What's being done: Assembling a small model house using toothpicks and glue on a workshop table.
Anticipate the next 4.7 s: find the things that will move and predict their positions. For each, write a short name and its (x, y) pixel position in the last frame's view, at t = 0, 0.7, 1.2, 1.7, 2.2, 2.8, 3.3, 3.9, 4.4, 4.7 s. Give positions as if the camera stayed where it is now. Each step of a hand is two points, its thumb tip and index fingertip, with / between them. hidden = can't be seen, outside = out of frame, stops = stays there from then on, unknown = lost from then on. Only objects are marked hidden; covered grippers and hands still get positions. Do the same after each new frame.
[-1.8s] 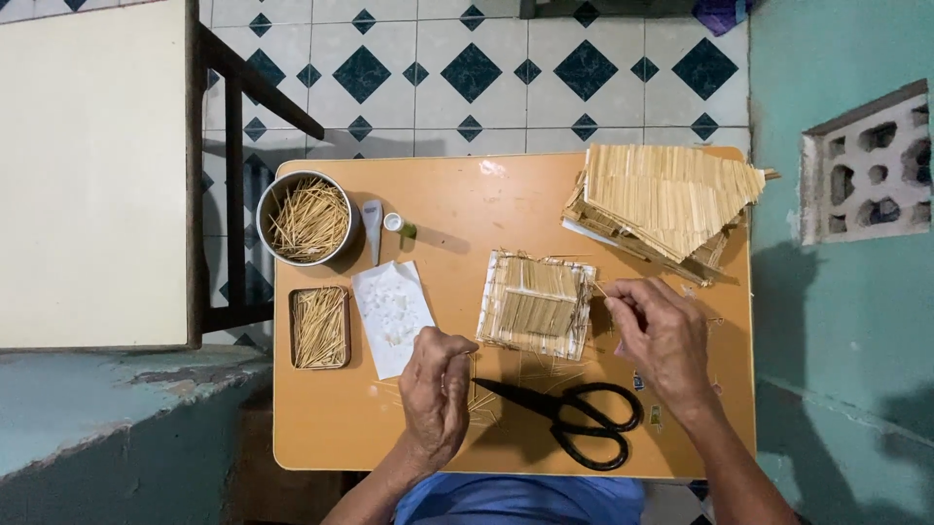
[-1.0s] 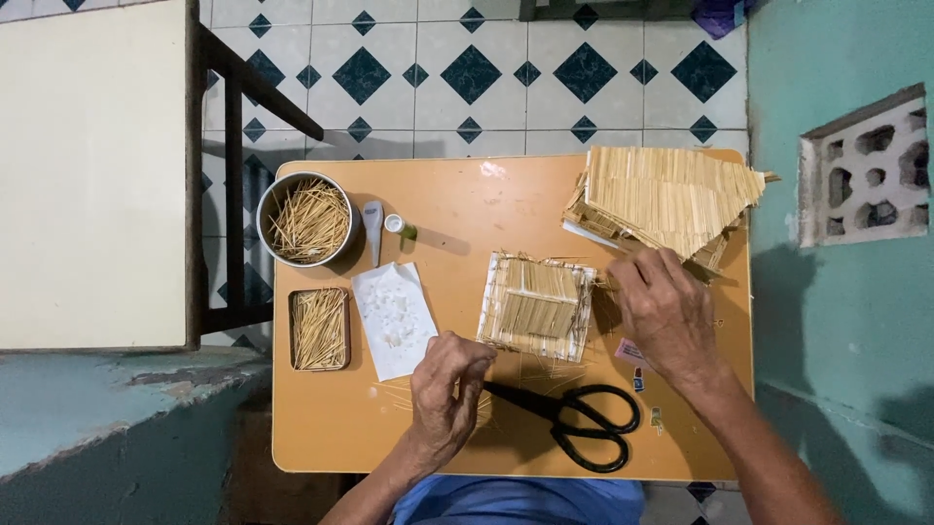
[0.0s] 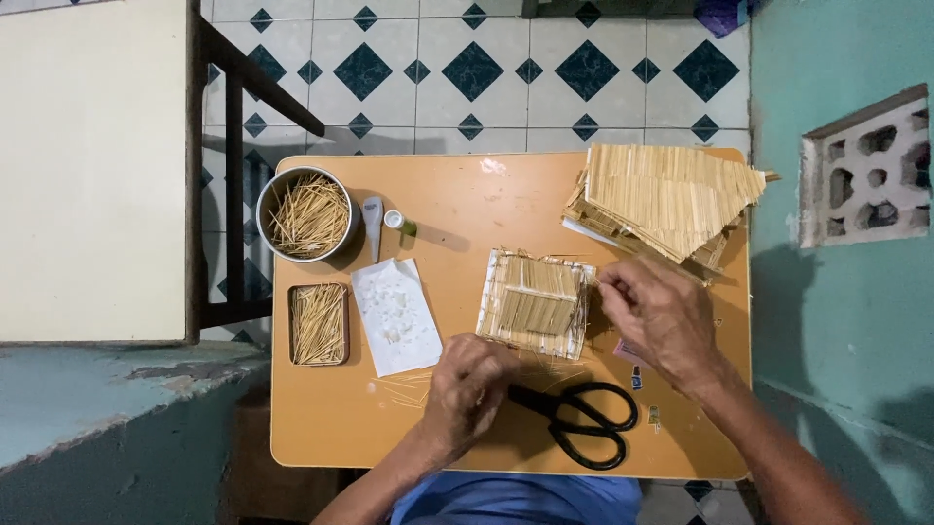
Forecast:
thin wooden toothpick: (593, 283) (537, 257) (537, 258) (538, 257) (540, 258) (543, 254) (543, 253) (545, 256) stops
left hand: (498, 362)/(513, 365) (498, 272)/(504, 270) (516, 260)/(519, 257) (520, 255)/(525, 253) (526, 257)/(530, 257) (528, 250)/(530, 251) (535, 251)/(530, 253) stops
right hand: (606, 283)/(606, 278) (571, 256)/(573, 263) (570, 259)/(573, 262) (567, 260)/(568, 259) (567, 259)/(568, 259) (564, 260)/(568, 256) (566, 258)/(570, 257) (565, 261)/(569, 256) (566, 261)/(567, 259) (569, 256)/(564, 262)

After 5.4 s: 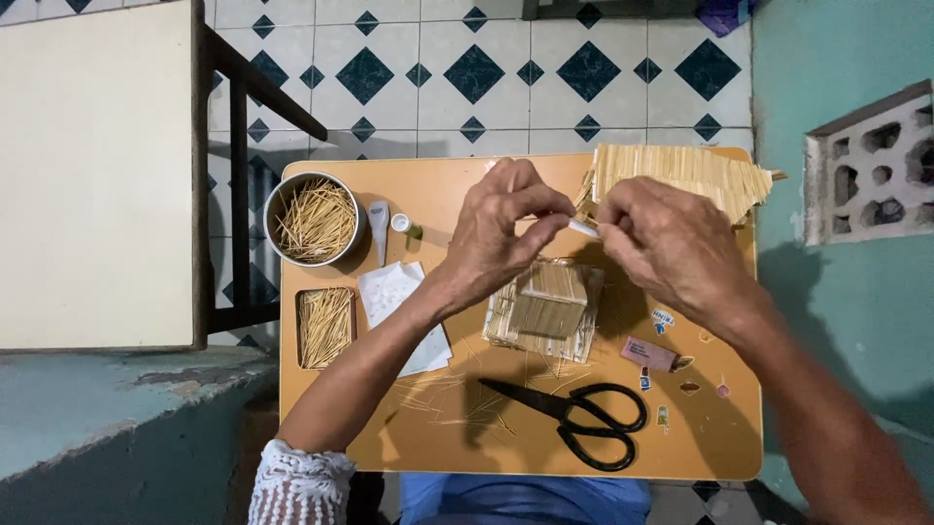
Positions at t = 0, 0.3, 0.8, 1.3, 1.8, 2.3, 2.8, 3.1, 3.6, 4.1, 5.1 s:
thin wooden toothpick: (582, 220) (560, 251) (571, 258) (577, 255) (575, 250) (601, 292) (601, 317) (594, 336) (602, 376) (594, 362) hidden
left hand: (563, 219)/(568, 217) (548, 237)/(549, 232) (553, 241)/(550, 235) (553, 248)/(548, 242) (554, 239)/(548, 235) (573, 274)/(565, 284) (583, 300)/(574, 298) (569, 315)/(563, 324) (572, 364)/(574, 362) (571, 356)/(568, 356) (487, 378)/(498, 381)
right hand: (604, 230)/(605, 231) (585, 252)/(577, 250) (592, 246)/(588, 241) (600, 263)/(598, 254) (596, 256)/(594, 252) (618, 292)/(624, 297) (616, 307)/(626, 324) (606, 340)/(622, 344) (629, 383)/(627, 373) (615, 368)/(621, 360) unknown

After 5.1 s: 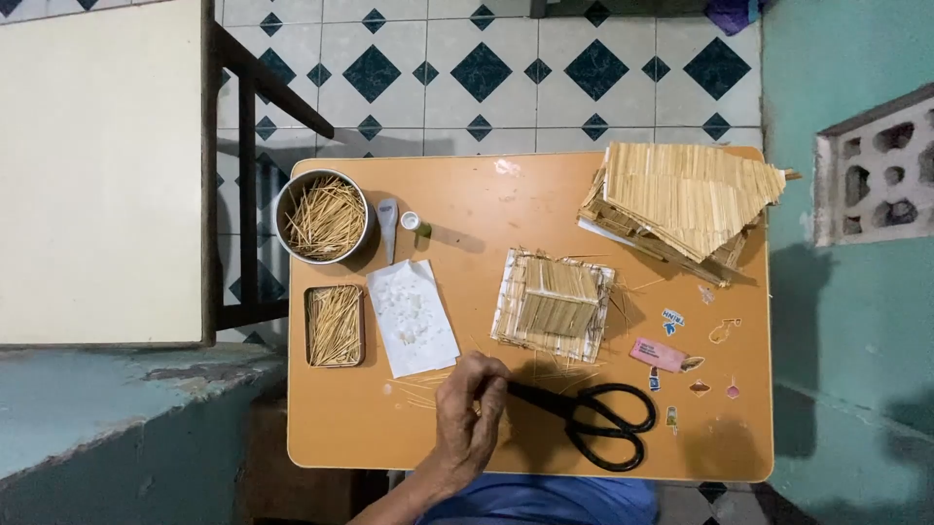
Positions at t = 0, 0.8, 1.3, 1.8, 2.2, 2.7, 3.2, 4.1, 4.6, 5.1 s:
thin wooden toothpick: hidden (587, 389) (582, 405) (584, 343) (599, 352) (602, 350) (595, 353) stops
left hand: (496, 377)/(507, 380) (572, 386)/(578, 374) (565, 406)/(567, 387) (493, 379)/(484, 362) (541, 380)/(555, 357) (551, 384)/(563, 360) (548, 397)/(566, 358) (560, 391)/(570, 358) stops

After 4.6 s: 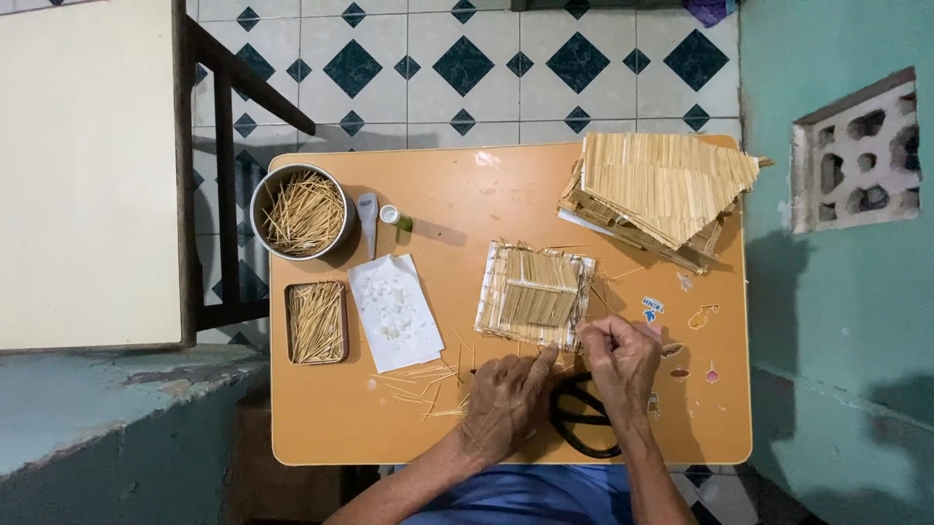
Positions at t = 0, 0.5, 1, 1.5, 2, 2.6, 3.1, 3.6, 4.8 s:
thin wooden toothpick: (576, 337) (576, 337) (575, 338) (577, 337) (572, 334) (584, 351) (629, 331) hidden (566, 239)
left hand: (542, 380)/(553, 347) (547, 382)/(556, 350) (546, 381)/(555, 353) (541, 382)/(547, 358) (543, 382)/(546, 362) (546, 387)/(547, 368) (533, 386)/(524, 364) (512, 369)/(498, 338) (532, 228)/(530, 235)
right hand: (586, 323)/(584, 344) (585, 326)/(586, 346) (585, 325)/(586, 350) (586, 323)/(586, 343) (588, 323)/(585, 335) (601, 350)/(606, 367) (646, 337)/(649, 327) (686, 340)/(664, 326) (596, 236)/(602, 246)

